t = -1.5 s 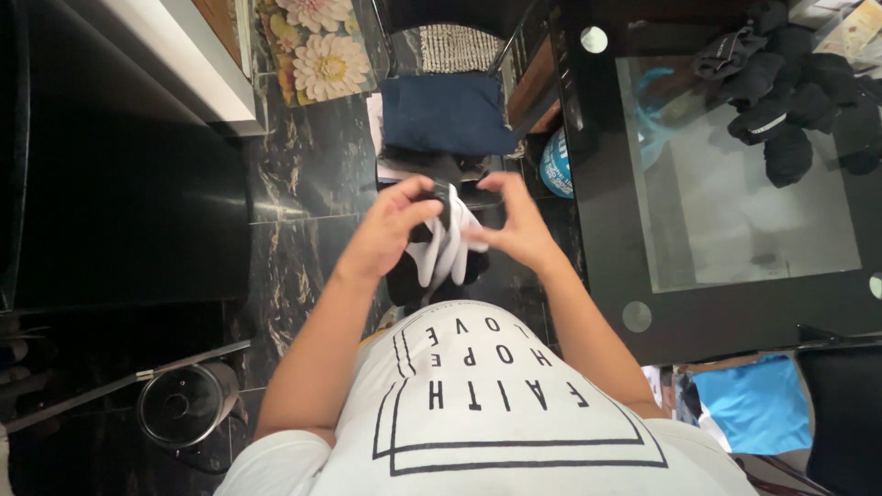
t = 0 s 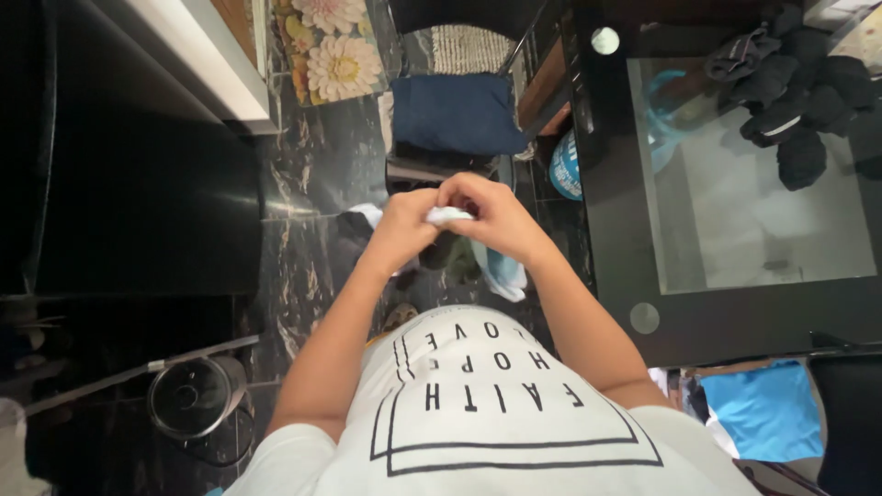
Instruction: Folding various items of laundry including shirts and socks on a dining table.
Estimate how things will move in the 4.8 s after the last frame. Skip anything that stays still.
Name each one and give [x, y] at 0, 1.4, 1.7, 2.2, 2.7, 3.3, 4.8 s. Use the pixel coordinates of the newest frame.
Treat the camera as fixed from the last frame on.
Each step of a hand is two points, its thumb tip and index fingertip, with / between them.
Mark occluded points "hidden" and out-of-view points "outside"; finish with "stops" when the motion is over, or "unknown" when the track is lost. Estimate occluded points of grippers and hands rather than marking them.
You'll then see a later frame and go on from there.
white geometric-print polo shirt with black collar and sleeves: [449, 248] [425, 227] [407, 224] [404, 220] [398, 210] [423, 236] [429, 252]
left hand: [452, 226]/[451, 208] [440, 205]/[441, 187] [392, 172]/[386, 149] [267, 179]/[242, 172] [220, 205]/[221, 193] [255, 227]/[258, 213] [265, 210]/[265, 192]
right hand: [441, 226]/[451, 213] [455, 202]/[448, 211] [428, 279]/[416, 240] [562, 210]/[552, 199] [563, 215]/[551, 208] [604, 214]/[600, 205] [611, 282]/[601, 250]

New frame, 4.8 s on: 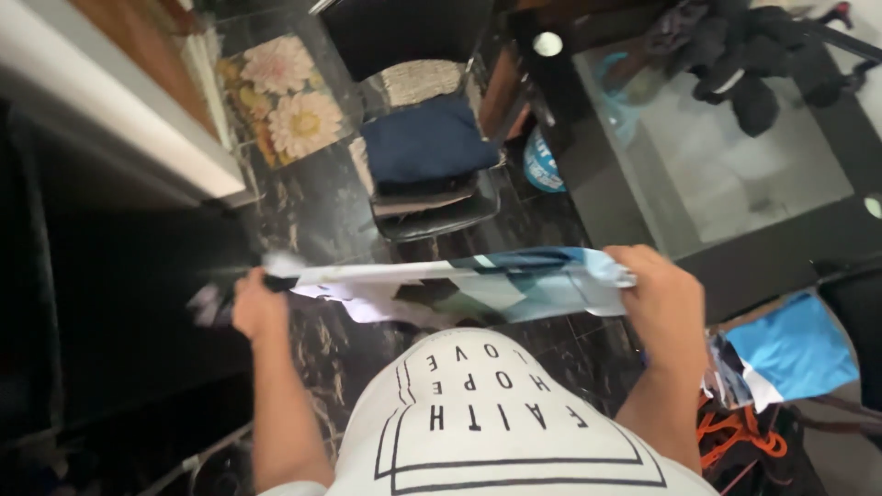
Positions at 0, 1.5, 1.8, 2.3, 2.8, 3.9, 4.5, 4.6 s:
white geometric-print polo shirt with black collar and sleeves: [441, 289] [834, 38] [704, 120] [649, 159] [679, 136] [673, 96] [672, 103] [672, 109]
left hand: [270, 287]/[266, 269] outside [572, 68]/[600, 50] [523, 123]/[525, 117] [614, 66]/[638, 47] [544, 45]/[545, 33] [546, 55]/[536, 59] [547, 55]/[540, 54]
right hand: [622, 279]/[605, 252] outside [718, 288]/[711, 299] [649, 337]/[656, 348] [735, 281]/[771, 284] [595, 42]/[602, 30] [615, 30]/outside [608, 45]/[612, 11]

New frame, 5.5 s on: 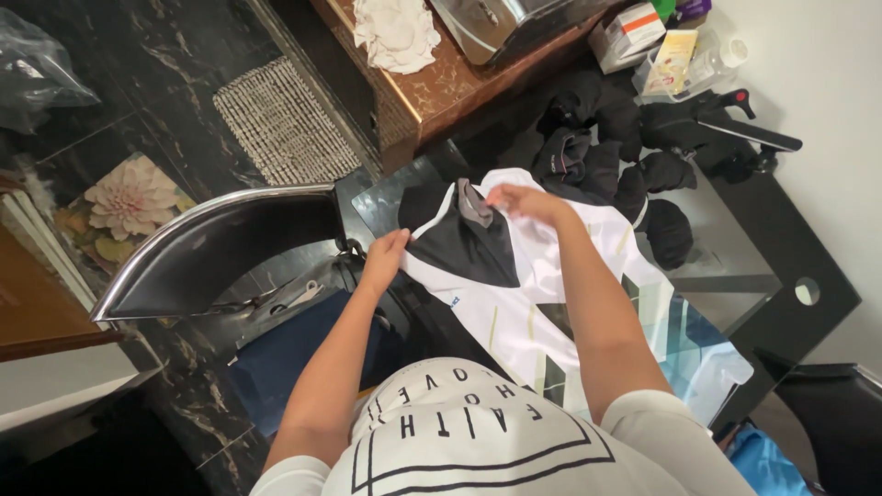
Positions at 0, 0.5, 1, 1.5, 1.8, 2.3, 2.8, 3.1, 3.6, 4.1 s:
white geometric-print polo shirt with black collar and sleeves: [565, 300] [577, 302] [569, 307] [564, 309] [569, 309] [562, 320] [567, 321] [567, 323] [573, 320] [576, 319]
left hand: [406, 233]/[409, 239] [422, 245]/[415, 240] [414, 240]/[407, 243] [416, 246]/[404, 241] [417, 238]/[404, 234] [410, 257]/[412, 241] [456, 266]/[454, 261] [468, 276]/[460, 252] [463, 300]/[469, 298] [446, 277]/[406, 260]
right hand: [511, 216]/[495, 203] [498, 244]/[485, 221] [506, 209]/[523, 199] [494, 195]/[498, 182] [495, 237]/[495, 233] [488, 343]/[486, 336] [519, 279]/[526, 277] [500, 301]/[503, 298] [537, 397]/[543, 384] [566, 434]/[567, 406]

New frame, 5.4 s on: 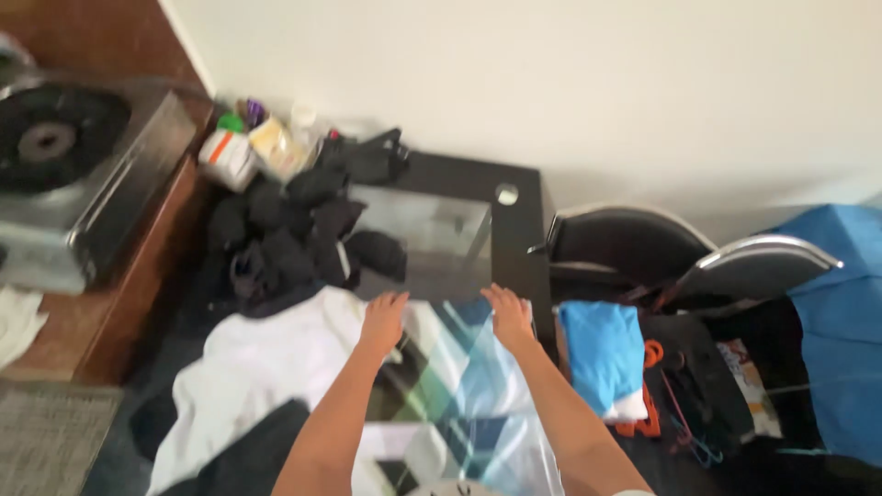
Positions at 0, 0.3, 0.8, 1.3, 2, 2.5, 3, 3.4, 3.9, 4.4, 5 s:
white geometric-print polo shirt with black collar and sleeves: [379, 406] [369, 389] [379, 380] [349, 417] [323, 418] [327, 422] [312, 434] [333, 422] [344, 420] [325, 432] [328, 434]
left hand: [397, 315]/[406, 293] [383, 320]/[389, 301] [295, 310]/[288, 302] [272, 443]/[275, 415] [233, 456]/[240, 449] [177, 433]/[213, 425] [212, 485]/[171, 464] [211, 484]/[201, 477] [220, 488]/[217, 473] outside/[193, 494] [215, 484]/outside
right hand: [498, 312]/[485, 290] [518, 304]/[513, 302] [563, 324]/[556, 314] [515, 408]/[507, 396] [224, 383]/[230, 373] [254, 474]/[234, 478] [251, 495]/[226, 489] [268, 469]/[269, 457] [274, 466]/[274, 452] [287, 472]/[284, 465] [257, 486]/[232, 485]

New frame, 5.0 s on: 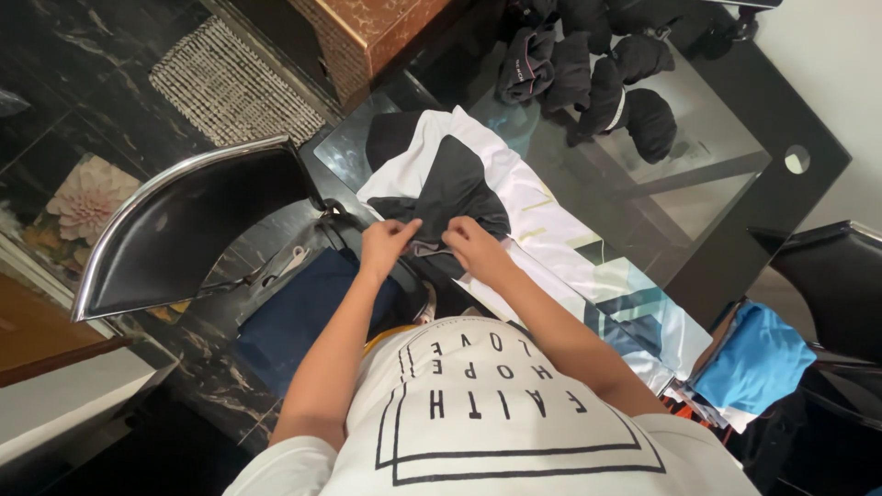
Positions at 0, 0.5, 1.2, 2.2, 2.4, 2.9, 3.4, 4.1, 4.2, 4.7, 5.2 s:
white geometric-print polo shirt with black collar and sleeves: [526, 255] [529, 256] [532, 252] [527, 249] [528, 251] [529, 257] [528, 257] [590, 305] [572, 289] [487, 236] [475, 236]
left hand: [415, 223]/[407, 235] [410, 218]/[411, 226] [405, 211]/[402, 217] [518, 224]/[528, 192] [512, 234]/[518, 201] [572, 375]/[599, 356] [628, 415]/[645, 407] [655, 416]/[666, 400] [604, 381]/[612, 363] [439, 243]/[431, 235] [418, 244]/[390, 229]
right hand: [453, 250]/[442, 236] [453, 258]/[450, 243] [429, 254]/[443, 232] [538, 233]/[560, 219] [540, 245]/[555, 223] [697, 337]/[716, 322] [684, 347]/[696, 337] [752, 346]/[752, 330] [736, 310]/[728, 287] [483, 155]/[478, 150] [474, 162]/[475, 124]

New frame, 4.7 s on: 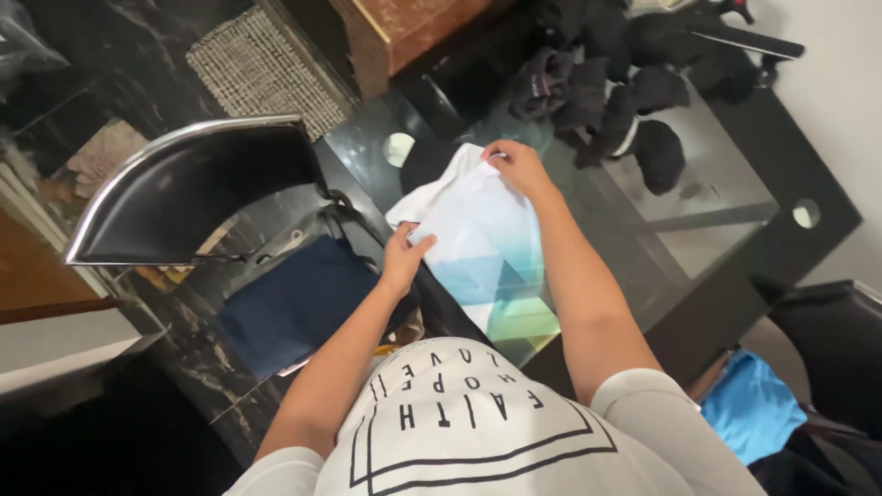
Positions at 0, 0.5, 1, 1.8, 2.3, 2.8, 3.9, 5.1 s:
white geometric-print polo shirt with black collar and sleeves: [482, 241] [470, 239] [476, 252] [555, 268] [571, 290] [564, 279] stops
left hand: [434, 240]/[427, 232] [412, 238]/[388, 221] [418, 243]/[402, 229] [570, 392]/[598, 391] [475, 291]/[491, 272] [455, 257]/[463, 252] [585, 340]/[566, 333] [637, 336]/[663, 284]
right hand: [489, 160]/[485, 155] [479, 167]/[485, 129] [483, 197]/[479, 169] [657, 293]/[654, 269] [585, 389]/[598, 374] [557, 380]/[560, 372] [598, 385]/[611, 370] [661, 304]/[651, 307]

